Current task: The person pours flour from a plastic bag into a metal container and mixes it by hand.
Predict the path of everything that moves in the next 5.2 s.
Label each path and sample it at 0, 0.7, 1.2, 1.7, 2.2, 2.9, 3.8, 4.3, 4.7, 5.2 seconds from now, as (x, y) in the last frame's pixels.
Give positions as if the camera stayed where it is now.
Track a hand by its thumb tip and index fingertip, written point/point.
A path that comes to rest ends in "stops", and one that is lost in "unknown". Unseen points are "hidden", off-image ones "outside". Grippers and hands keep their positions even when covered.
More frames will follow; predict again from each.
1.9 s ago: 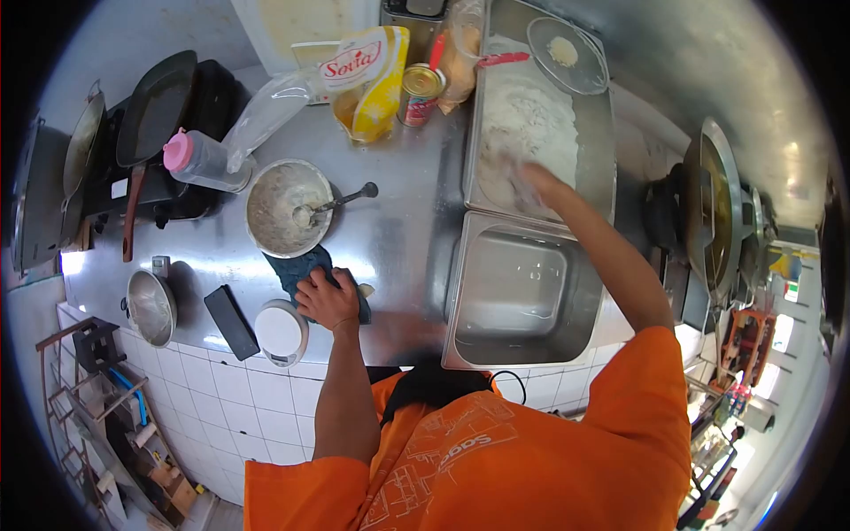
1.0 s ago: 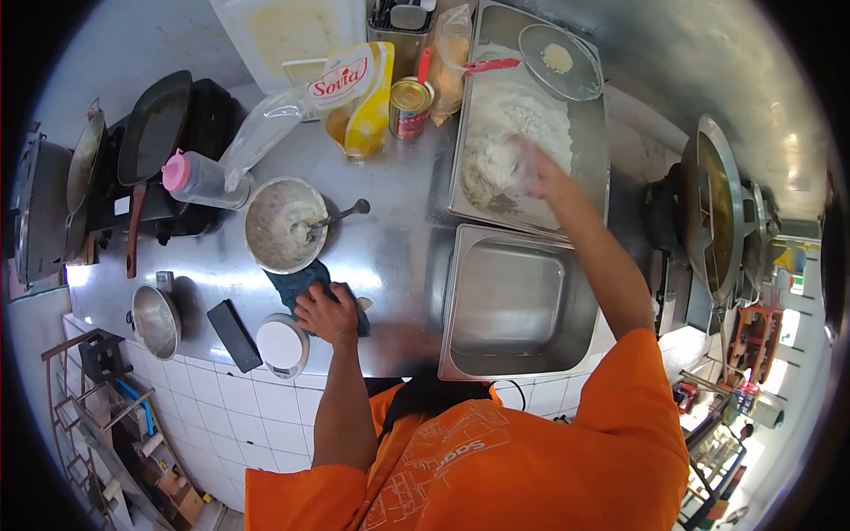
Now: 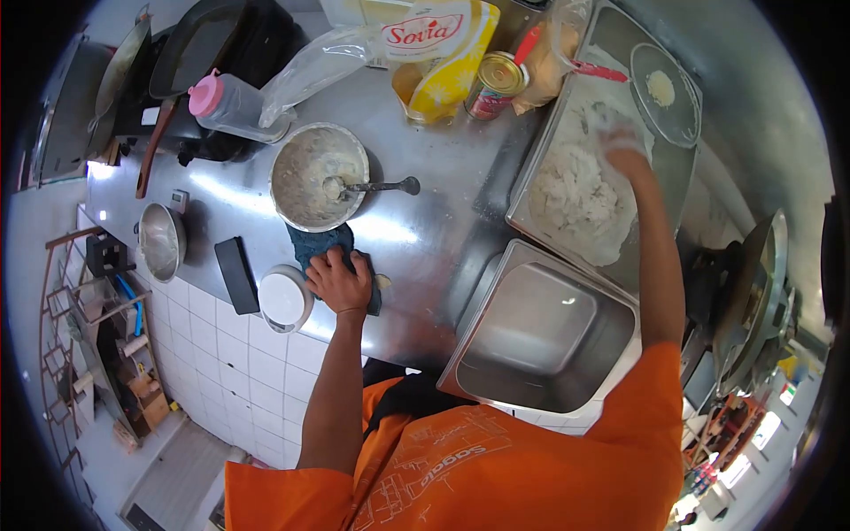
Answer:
white flour mixture: (583, 179) (595, 184) (595, 175) (593, 164) (605, 184) (599, 167) (602, 158) (595, 165) (590, 178) (598, 178)
right hand: (597, 129)/(602, 123) (551, 222)/(550, 199) (544, 227)/(544, 204) (563, 213)/(590, 189) (643, 204)/(668, 177) (568, 237)/(583, 237) (558, 196)/(570, 184) (611, 164)/(616, 164) (605, 151)/(612, 155) (552, 187)/(559, 180)

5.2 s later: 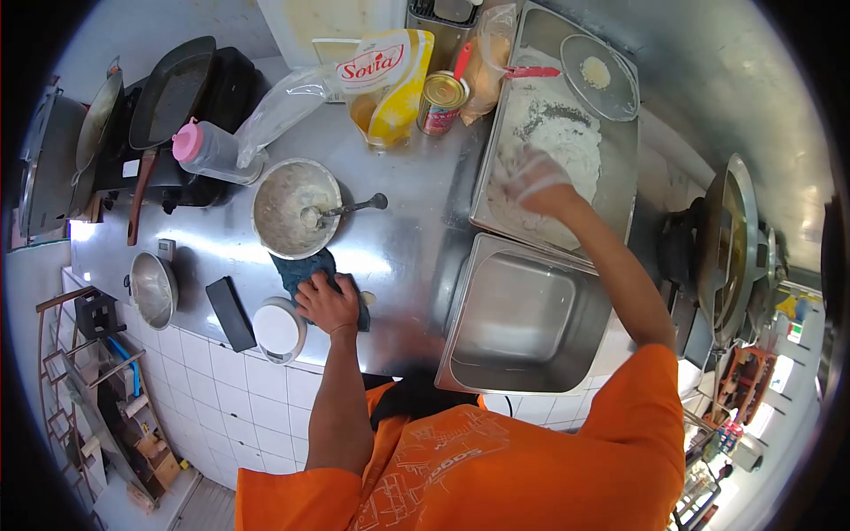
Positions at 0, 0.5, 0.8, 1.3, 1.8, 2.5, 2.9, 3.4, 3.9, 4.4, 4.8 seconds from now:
white flour mixture: (547, 166) (546, 157) (547, 156) (544, 163) (546, 159) (550, 158) (548, 168) (548, 160) (552, 170) (567, 178) (567, 178)
left hand: (337, 276)/(324, 276) (336, 275)/(322, 274) (336, 276)/(322, 277) (335, 277)/(323, 279) (337, 278)/(323, 277) (338, 278)/(324, 278) (338, 277)/(324, 277) (338, 278)/(322, 276) (339, 277)/(323, 277) (389, 299)/(372, 288) (630, 277)/(624, 256)
right hand: (507, 183)/(512, 176) (506, 192)/(516, 180) (523, 189)/(530, 170) (550, 188)/(555, 179) (541, 220)/(544, 216) (514, 222)/(514, 211) (552, 134)/(547, 134) (521, 155)/(536, 143) (542, 172)/(541, 155) (628, 166)/(594, 150) (653, 182)/(618, 163)

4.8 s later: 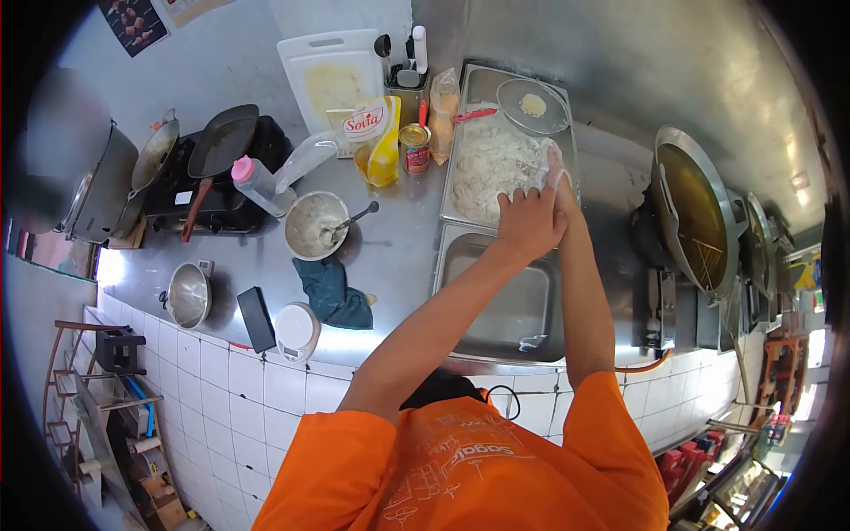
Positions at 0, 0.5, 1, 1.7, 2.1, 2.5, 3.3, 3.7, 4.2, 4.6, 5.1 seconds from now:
white flour mixture: (501, 167) (500, 178) (500, 173) (502, 175) (503, 191) (508, 190) (501, 191) (513, 207) (512, 210) (502, 190) (504, 181)
left hand: (557, 215)/(546, 201) (488, 242)/(486, 240) (352, 281)/(344, 284) stops
right hand: (552, 146)/(531, 147) (518, 182)/(518, 183) (490, 219)/(493, 226) (469, 212)/(470, 211) (492, 164)/(504, 147) (520, 177)/(516, 172) (478, 180)/(476, 175) (524, 144)/(530, 136) (467, 125)/(469, 119) (461, 171)/(463, 173) (486, 209)/(493, 180)

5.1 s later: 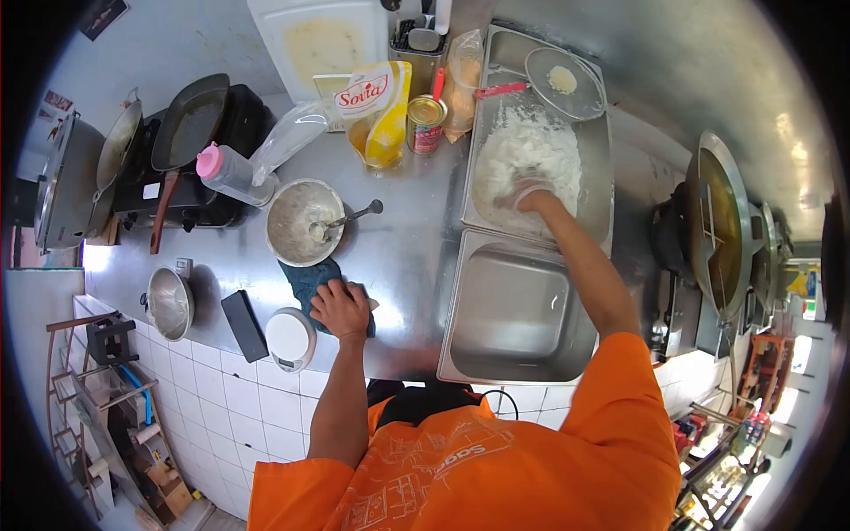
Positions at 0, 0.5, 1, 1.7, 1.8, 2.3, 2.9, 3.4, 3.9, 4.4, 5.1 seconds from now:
right hand: (506, 201)/(515, 166) (548, 165)/(561, 146) (510, 226)/(513, 204) (505, 200)/(515, 172) (517, 207)/(526, 182) (532, 155)/(538, 140) (532, 182)/(534, 169) (519, 138)/(522, 139) (545, 139)/(558, 131) (482, 164)/(484, 162) (493, 197)/(503, 179)

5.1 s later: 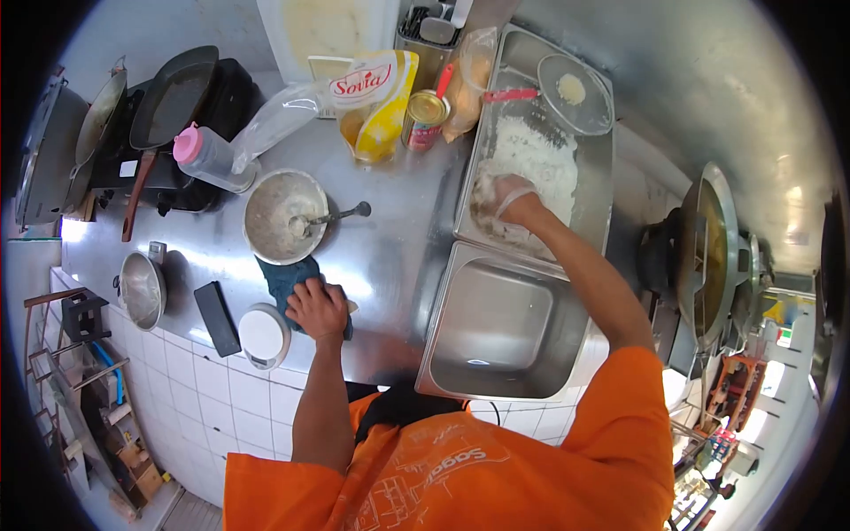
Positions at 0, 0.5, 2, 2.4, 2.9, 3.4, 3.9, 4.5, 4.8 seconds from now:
right hand: (487, 206)/(499, 187) (497, 214)/(510, 199) (472, 211)/(479, 178) (504, 201)/(511, 172) (553, 185)/(559, 192) (559, 159)/(534, 166) (470, 208)/(469, 196) (489, 198)/(500, 156) (540, 166)/(554, 144)

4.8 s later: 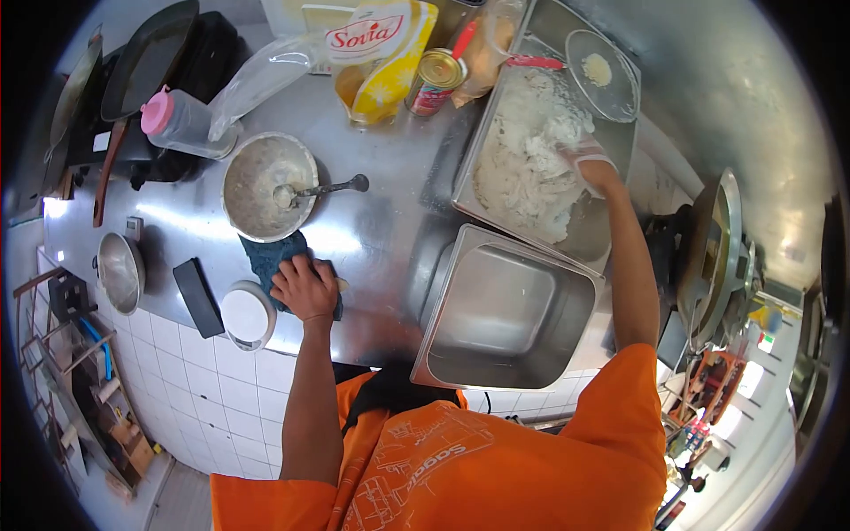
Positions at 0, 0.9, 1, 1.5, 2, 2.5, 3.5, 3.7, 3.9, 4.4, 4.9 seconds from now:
left hand: (317, 261)/(305, 265) (316, 261)/(306, 265) (317, 261)/(306, 264) (318, 265)/(306, 269) (315, 262)/(306, 267) (317, 264)/(305, 266) (318, 262)/(304, 263) (318, 263)/(305, 264) (319, 264)/(304, 264) (343, 274)/(330, 273) (499, 196)/(471, 196)
right hand: (557, 145)/(573, 123) (506, 89)/(504, 85) (498, 106)/(501, 107) (499, 196)/(491, 168) (529, 191)/(535, 150) (540, 178)/(564, 154) (517, 197)/(542, 160) (520, 203)/(538, 162) (572, 171)/(581, 152) (566, 166)/(556, 181) (541, 203)/(538, 205)

